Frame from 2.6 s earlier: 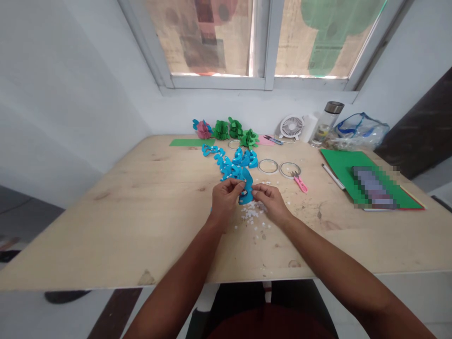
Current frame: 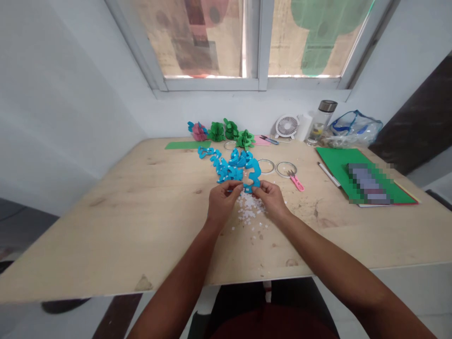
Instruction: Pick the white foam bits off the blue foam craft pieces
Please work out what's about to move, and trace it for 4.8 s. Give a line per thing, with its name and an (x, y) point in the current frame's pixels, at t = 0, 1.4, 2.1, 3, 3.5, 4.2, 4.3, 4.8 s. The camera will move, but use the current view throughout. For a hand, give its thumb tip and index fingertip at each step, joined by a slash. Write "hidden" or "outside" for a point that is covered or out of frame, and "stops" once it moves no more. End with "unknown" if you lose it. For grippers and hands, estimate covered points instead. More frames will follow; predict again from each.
left hand: (242, 187)/(244, 187) (242, 190)/(246, 191) (245, 190)/(247, 192) (244, 191)/(247, 194) (244, 191)/(246, 190) (237, 194)/(240, 194) (233, 193)/(238, 190) (209, 184)/(212, 183)
right hand: (252, 188)/(254, 192) (252, 188)/(255, 195) (252, 189)/(256, 194) (252, 189)/(255, 195) (252, 188)/(254, 193) (258, 183)/(259, 189) (259, 182)/(260, 187) (259, 181)/(262, 188)

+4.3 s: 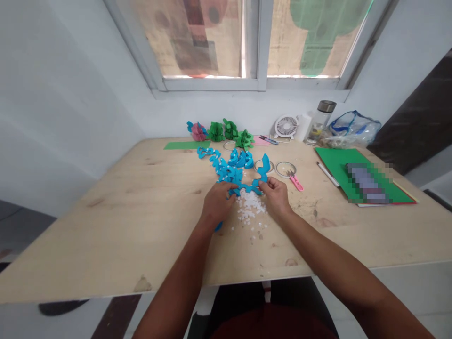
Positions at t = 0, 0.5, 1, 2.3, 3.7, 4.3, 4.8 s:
curly blue foam strip: (253, 186) (245, 188) (245, 188) (245, 195) stops
left hand: (233, 193)/(238, 190) (208, 185)/(212, 183) (221, 197)/(221, 196) (241, 183)/(240, 180) (247, 184)/(243, 184) stops
right hand: (259, 182)/(260, 188) (259, 181)/(262, 188) (256, 184)/(259, 191) (248, 190)/(249, 195) (246, 193)/(249, 197) (246, 194)/(248, 198) (244, 196)/(249, 200)

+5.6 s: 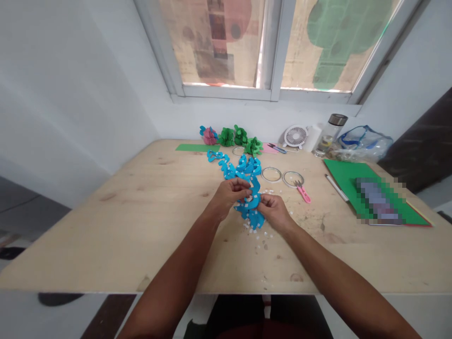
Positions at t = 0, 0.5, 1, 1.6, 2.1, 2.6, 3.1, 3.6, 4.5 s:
right hand: (251, 207)/(258, 210) (251, 207)/(257, 211) (251, 206)/(253, 207) (257, 198)/(255, 199) (258, 197)/(255, 199) (261, 197)/(254, 200) (261, 197)/(256, 204) (262, 198)/(261, 204) (261, 196)/(262, 201)

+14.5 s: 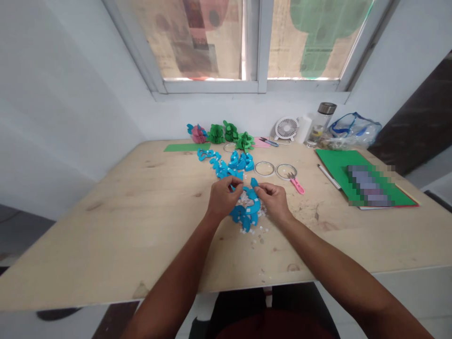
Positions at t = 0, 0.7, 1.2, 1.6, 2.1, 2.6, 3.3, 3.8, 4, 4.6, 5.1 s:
curly blue foam strip: (252, 208) (253, 205) (248, 197) (248, 196) (249, 194) (251, 194) (252, 194) (252, 194) (252, 194) (251, 192) (257, 191)
left hand: (241, 185)/(243, 187) (255, 193)/(255, 198) (249, 183)/(248, 190) (250, 184)/(248, 191) (248, 183)/(246, 181) (252, 188)/(253, 190) (247, 189)/(250, 189) (249, 190)/(251, 193) (248, 190)/(250, 192) (242, 187)/(245, 186) (254, 194)/(254, 187)

